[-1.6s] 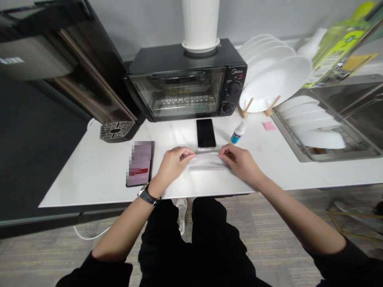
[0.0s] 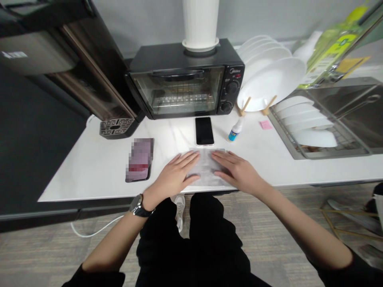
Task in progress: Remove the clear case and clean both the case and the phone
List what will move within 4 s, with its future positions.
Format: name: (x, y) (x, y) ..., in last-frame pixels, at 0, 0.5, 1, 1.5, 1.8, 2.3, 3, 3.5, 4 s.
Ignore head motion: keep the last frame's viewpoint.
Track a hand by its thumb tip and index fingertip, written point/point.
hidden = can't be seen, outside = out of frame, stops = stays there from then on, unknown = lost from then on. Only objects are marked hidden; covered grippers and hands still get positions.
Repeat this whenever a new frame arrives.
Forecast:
small blue and white spray bottle: (235, 131) (235, 131) (226, 157) (230, 177) (250, 173) (243, 172) hidden hidden hidden
small clear bottle cap: (240, 122) (240, 122) (215, 152) hidden hidden hidden hidden hidden hidden
left hand: (198, 178)/(201, 156) (199, 180)/(199, 154) (219, 158)/(216, 143) (200, 174)/(190, 179) (189, 166)/(184, 171) (191, 166)/(188, 171) (194, 174)/(191, 176) (194, 172)/(193, 173) (195, 172)/(193, 173)
right hand: (217, 174)/(211, 156) (226, 164)/(220, 154) (219, 161)/(210, 152) (229, 182)/(230, 177) (242, 179)/(242, 169) (240, 167)/(232, 163) (219, 161)/(208, 156) (219, 162)/(206, 152) (222, 157)/(211, 154)

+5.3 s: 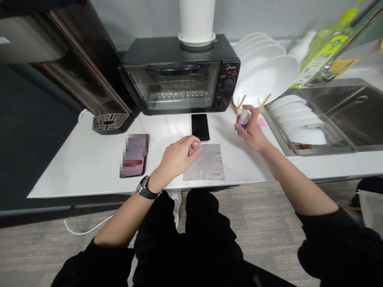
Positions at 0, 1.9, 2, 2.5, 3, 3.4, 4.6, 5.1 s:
small clear bottle cap: (194, 147) (255, 108) stops
black smartphone: (200, 127) (200, 124) (201, 124) (201, 125) (198, 119) (199, 117) (189, 109) (203, 129)
clear phone case: (200, 127) (201, 125) (202, 125) (202, 125) (199, 119) (200, 118) (210, 131) (207, 131)
left hand: (201, 149)/(200, 144) (195, 128)/(196, 114) (195, 129)/(198, 114) (197, 129)/(198, 114) (195, 128)/(193, 107) (197, 129)/(194, 106) (199, 119)/(185, 97) (208, 141)/(200, 116)
right hand: (236, 126)/(241, 107) (211, 110)/(207, 121) (211, 111)/(208, 121) (211, 111)/(201, 116) (207, 111)/(200, 117) (212, 109)/(202, 115) (222, 112)/(225, 108) (214, 115)/(217, 110)

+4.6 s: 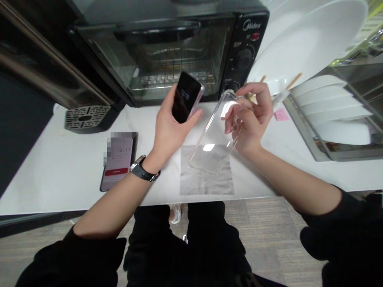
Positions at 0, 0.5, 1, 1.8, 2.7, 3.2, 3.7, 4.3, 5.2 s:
gray cleaning cloth: (206, 171) (206, 171) (206, 171) (206, 171) (206, 171) (206, 171) (195, 157) (198, 135) (192, 141)
black smartphone: (186, 99) (206, 125) (206, 128) (205, 129) (201, 129) stops
clear phone case: (217, 133) (212, 132) (206, 129) (205, 131) (205, 125) (184, 111) (189, 116) (198, 125) (186, 117)
left hand: (200, 114)/(180, 80) (212, 141)/(202, 108) (212, 144)/(201, 111) (216, 138)/(205, 127) (185, 102)/(218, 107) (170, 100)/(181, 85) (177, 100)/(187, 91) (188, 109)/(203, 103) (172, 102)/(184, 93)
right hand: (236, 103)/(242, 97) (224, 108)/(229, 99) (217, 107)/(221, 100) (213, 105)/(216, 100) (219, 103)/(219, 97) (206, 166)/(205, 160) (200, 147)/(204, 146) (193, 151)/(188, 131) (198, 144)/(189, 149)

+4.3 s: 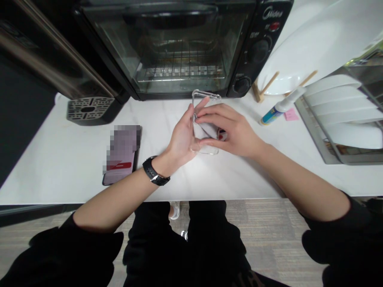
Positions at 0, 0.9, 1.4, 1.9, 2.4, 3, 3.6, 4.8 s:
gray cleaning cloth: (206, 131) (199, 137) (218, 111) (204, 132) (201, 130) (217, 110) (196, 138) (196, 140)
clear phone case: (206, 121) (194, 112) (213, 133) (207, 128) (193, 114) (212, 138) (190, 110) (202, 115)
left hand: (196, 103)/(211, 98) (181, 94)/(192, 87) (209, 108)/(218, 111) (200, 108)/(217, 107) (181, 96)/(191, 87) (215, 111)/(229, 118) (179, 93)/(187, 83) (192, 98)/(204, 92)
right hand: (201, 148)/(196, 126) (205, 140)/(196, 145) (221, 109)/(214, 107) (204, 130)/(198, 129) (204, 132)/(199, 136) (219, 109)/(213, 108) (200, 140)/(195, 142) (201, 144)/(195, 144)

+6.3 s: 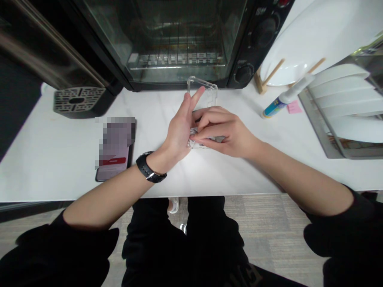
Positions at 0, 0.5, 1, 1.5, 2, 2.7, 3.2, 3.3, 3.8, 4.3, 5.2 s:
gray cleaning cloth: (200, 136) (201, 123) (217, 102) (200, 137) (204, 117) (203, 133) (203, 117) (213, 104) (209, 120) (198, 126) (195, 132)
clear phone case: (202, 108) (194, 105) (213, 132) (199, 105) (202, 109) (202, 113) (200, 110) (210, 118) (208, 121) (188, 101) (193, 104)
left hand: (191, 89)/(205, 87) (182, 84)/(197, 82) (214, 104)/(231, 110) (188, 86)/(205, 83) (190, 88)/(204, 83) (191, 94)/(208, 91) (188, 88)/(204, 85) (202, 97)/(218, 98) (201, 99)/(223, 102) (174, 81)/(190, 75) unknown
right hand: (197, 145)/(193, 143) (204, 124)/(199, 125) (218, 101)/(213, 101) (196, 143)/(193, 140) (208, 114)/(207, 116) (196, 142)/(194, 138) (205, 120)/(204, 121) (213, 108)/(213, 110) (202, 124)/(201, 123) (199, 131)/(198, 133) (197, 142)/(194, 140)

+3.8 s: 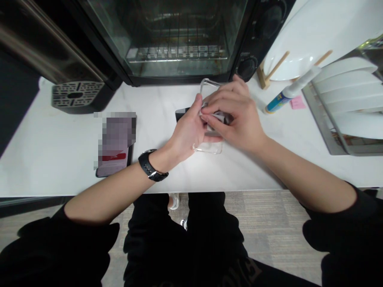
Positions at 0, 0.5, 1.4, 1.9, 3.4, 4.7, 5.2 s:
gray cleaning cloth: (211, 115) (199, 121) (196, 126) (205, 106) (224, 90) (220, 90) (238, 79)
clear phone case: (209, 116) (189, 95) (194, 98) (197, 100) (213, 117) (211, 97) (225, 100)
left hand: (202, 92)/(225, 96) (174, 72)/(191, 68) unknown
right hand: (203, 118)/(202, 118) (200, 126)/(199, 128) (197, 137)/(195, 135) (205, 112)/(205, 114) (221, 94)/(216, 94) (216, 104)/(211, 106) (235, 80)/(232, 74)

